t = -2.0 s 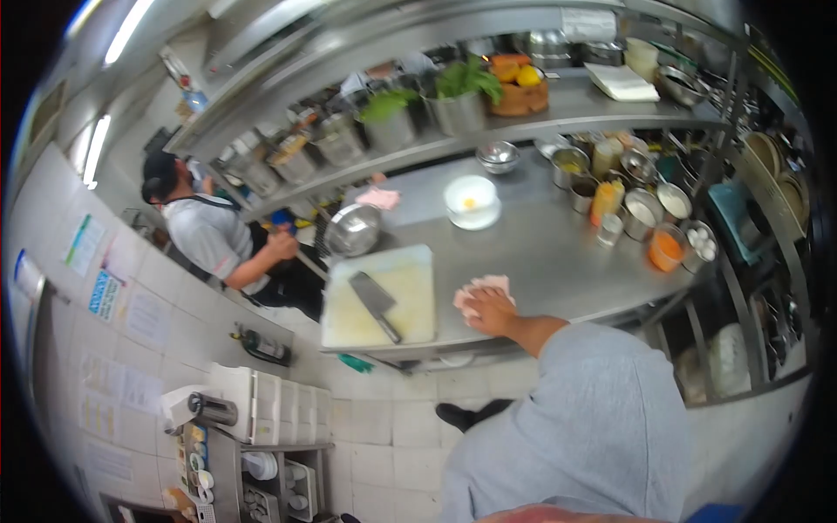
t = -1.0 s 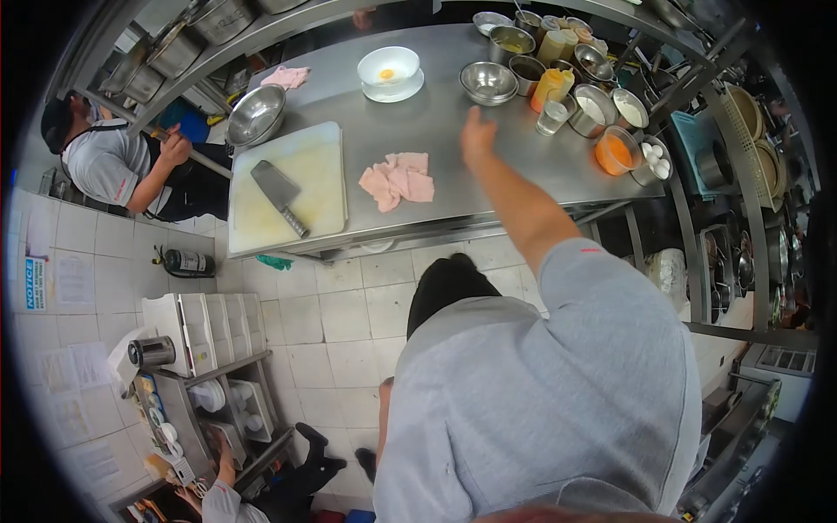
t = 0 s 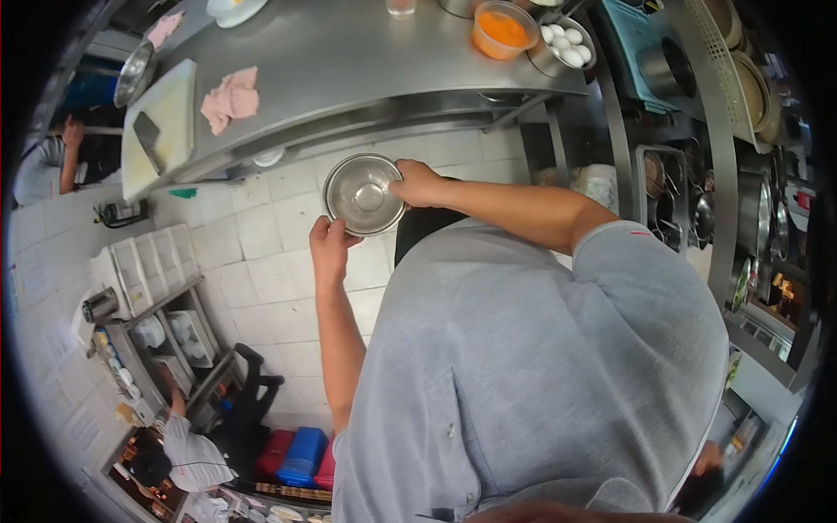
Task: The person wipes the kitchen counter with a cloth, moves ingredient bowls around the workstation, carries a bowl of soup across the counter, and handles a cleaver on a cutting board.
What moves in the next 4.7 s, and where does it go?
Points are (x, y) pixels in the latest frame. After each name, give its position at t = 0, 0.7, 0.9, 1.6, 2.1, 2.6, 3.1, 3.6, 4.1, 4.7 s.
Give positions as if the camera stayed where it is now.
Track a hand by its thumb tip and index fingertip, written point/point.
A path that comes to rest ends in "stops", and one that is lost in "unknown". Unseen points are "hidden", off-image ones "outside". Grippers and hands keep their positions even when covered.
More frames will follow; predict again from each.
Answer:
pink cleaning cloth: (230, 99) (230, 99) (230, 99) (230, 99) (230, 99) (230, 99) (230, 99) (226, 108) (282, 106) (448, 141)
small steel bowl: (365, 194) (491, 145) (496, 102) (482, 144) (484, 152) hidden hidden hidden hidden hidden
small steel bowl: hidden (459, 189) (461, 174) (458, 182) (481, 157) hidden hidden hidden hidden hidden
left hand: (341, 214)/(345, 225) (440, 197)/(435, 199) (444, 188)/(439, 189) (444, 195)/(441, 194) (447, 187)/(453, 188) (450, 284)/(451, 290) (430, 270)/(425, 269) (403, 313)/(406, 314) (323, 315)/(328, 313) (348, 300)/(357, 300)
right hand: (392, 184)/(396, 177) (511, 145)/(507, 137) (512, 100)/(510, 97) (498, 144)/(492, 135) (499, 154)/(496, 150) (490, 103)/(481, 114) (429, 195)/(428, 191) (209, 106)/(210, 90) (274, 135)/(247, 124) (433, 141)/(416, 139)

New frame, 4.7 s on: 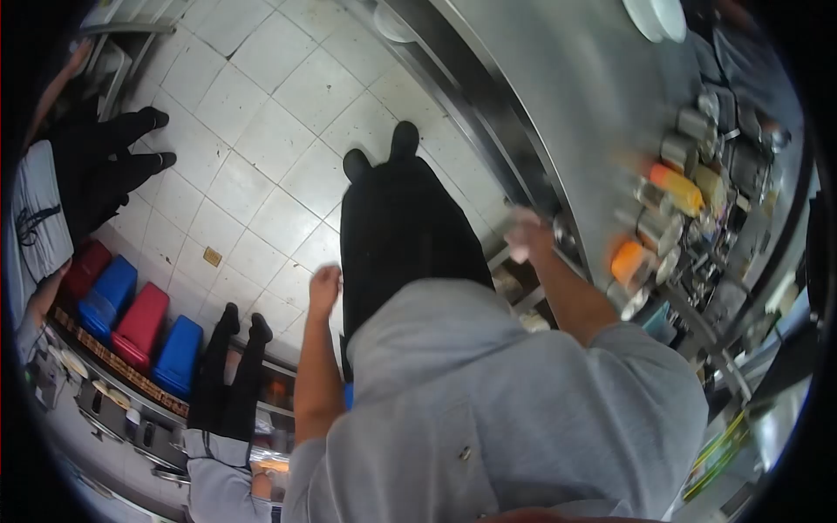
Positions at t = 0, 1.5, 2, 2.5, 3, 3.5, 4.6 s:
pink cleaning cloth: (522, 235) (614, 262) stops
left hand: (336, 267)/(339, 269) (303, 201)/(304, 197) (316, 271)/(307, 266) (322, 245)/(318, 243) (329, 238)/(321, 233) (330, 244)/(324, 242) (323, 254)/(322, 251)
right hand: (523, 233)/(516, 215) (609, 257)/(624, 255) (616, 247)/(633, 248) stops

